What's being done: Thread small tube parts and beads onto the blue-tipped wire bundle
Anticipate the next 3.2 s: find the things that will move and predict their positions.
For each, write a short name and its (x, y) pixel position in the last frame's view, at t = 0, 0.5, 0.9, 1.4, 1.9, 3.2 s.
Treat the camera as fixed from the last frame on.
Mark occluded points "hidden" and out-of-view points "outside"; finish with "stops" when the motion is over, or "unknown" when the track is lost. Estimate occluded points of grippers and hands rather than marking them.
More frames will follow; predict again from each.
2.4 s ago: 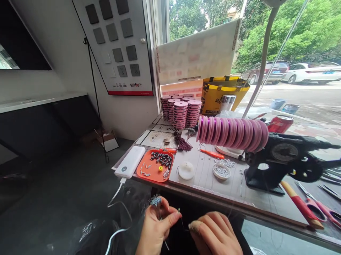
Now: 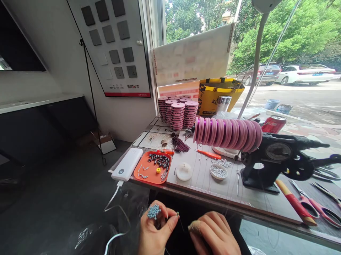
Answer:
blue-tipped wire bundle: (154, 213) (156, 211) (158, 209) (170, 212) (169, 212) (165, 207)

